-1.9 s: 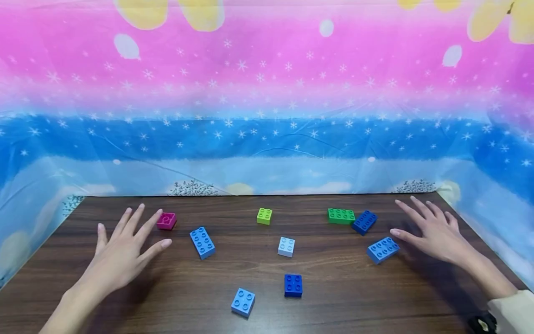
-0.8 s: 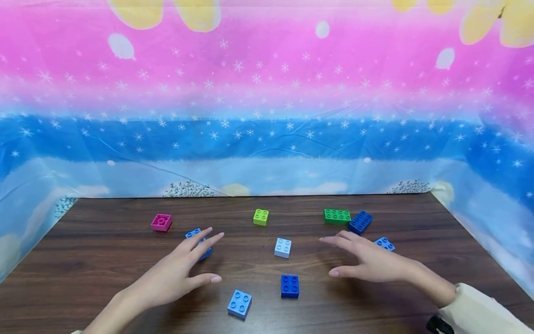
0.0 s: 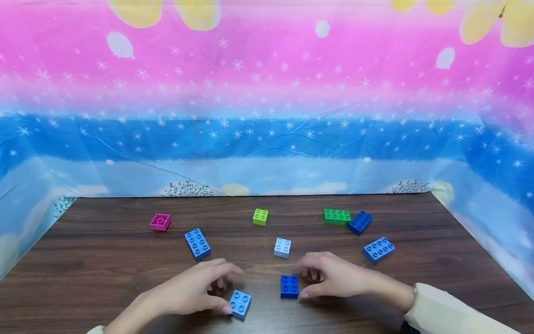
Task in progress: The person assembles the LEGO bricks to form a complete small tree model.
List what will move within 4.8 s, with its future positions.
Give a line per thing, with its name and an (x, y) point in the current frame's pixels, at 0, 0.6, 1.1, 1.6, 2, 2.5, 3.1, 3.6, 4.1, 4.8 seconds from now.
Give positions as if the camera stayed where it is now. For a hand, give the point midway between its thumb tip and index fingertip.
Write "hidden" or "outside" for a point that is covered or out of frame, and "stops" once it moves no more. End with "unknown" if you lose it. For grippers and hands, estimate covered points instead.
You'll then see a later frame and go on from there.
medium blue 2x2 brick: (239, 303) (239, 303) (239, 303) (239, 303) (241, 297) (257, 282) (275, 273) (287, 272) stops
left hand: (237, 284) (234, 296) (234, 296) (233, 296) (235, 290) (250, 277) (267, 269) (278, 266) (281, 269) (280, 271)

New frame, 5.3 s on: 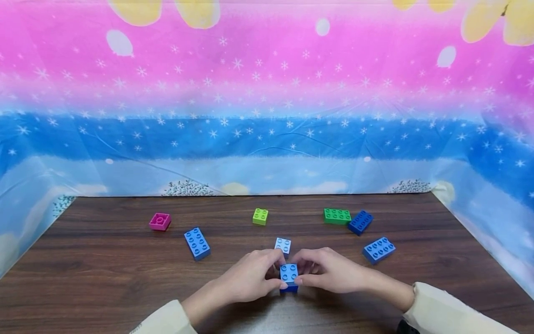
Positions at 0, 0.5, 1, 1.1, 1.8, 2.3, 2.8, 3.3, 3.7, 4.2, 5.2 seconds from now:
pale blue 2x2 brick: (283, 247) (283, 247) (283, 247) (283, 247) (283, 247) (283, 247) (283, 247) (283, 247) (282, 246) (283, 246) (293, 251)
right hand: (286, 268) (286, 270) (287, 271) (287, 271) (286, 272) (286, 271) (288, 261) (284, 247) (279, 245) (278, 244) (289, 248)

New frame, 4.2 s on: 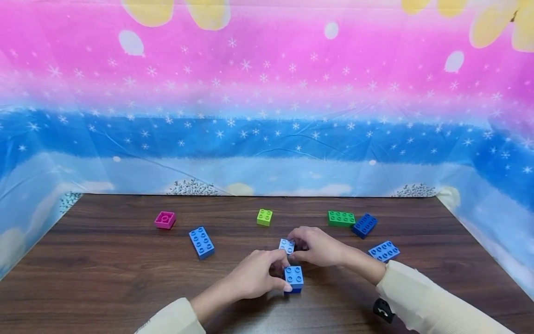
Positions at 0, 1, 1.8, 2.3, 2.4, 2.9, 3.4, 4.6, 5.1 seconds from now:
pale blue 2x2 brick: (287, 247) (297, 252) (307, 254) (299, 269) (299, 269) (297, 271) stops
right hand: (282, 245) (293, 250) (303, 252) (295, 264) (295, 265) stops

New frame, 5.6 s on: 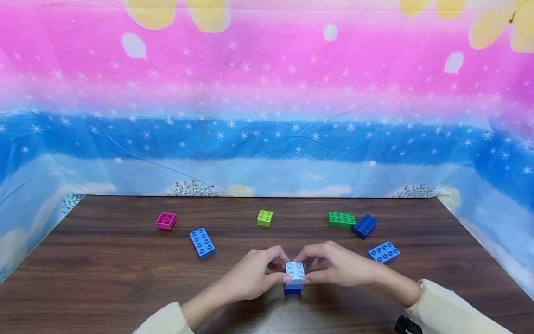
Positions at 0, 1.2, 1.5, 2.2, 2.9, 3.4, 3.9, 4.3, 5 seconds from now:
left hand: (284, 267) (284, 268) (284, 267) (284, 265) (267, 234) (260, 220) (261, 213) stops

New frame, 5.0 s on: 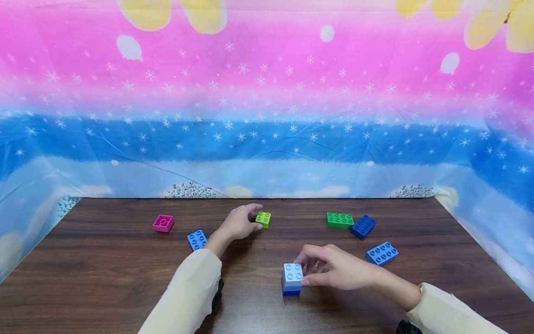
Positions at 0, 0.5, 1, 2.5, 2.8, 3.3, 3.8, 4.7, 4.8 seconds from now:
medium blue 2x4 brick: (197, 240) (197, 240) (197, 240) (197, 240) (199, 246) (198, 245) (201, 247) (238, 247) (246, 248)
left hand: (258, 213) (259, 215) (256, 215) (204, 229) (196, 237) (195, 240) (200, 243) (235, 243) (242, 245)

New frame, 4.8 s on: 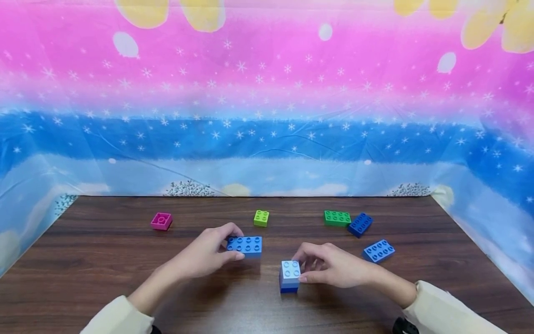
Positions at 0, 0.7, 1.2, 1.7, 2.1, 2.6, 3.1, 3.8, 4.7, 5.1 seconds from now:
medium blue 2x4 brick: (244, 246) (274, 263) stops
left hand: (240, 243) (269, 259) (274, 261) (279, 262) stops
right hand: (290, 265) (289, 265) (290, 265) (290, 265) (290, 265) (290, 265) (293, 264) (328, 251) (357, 253) (356, 252)

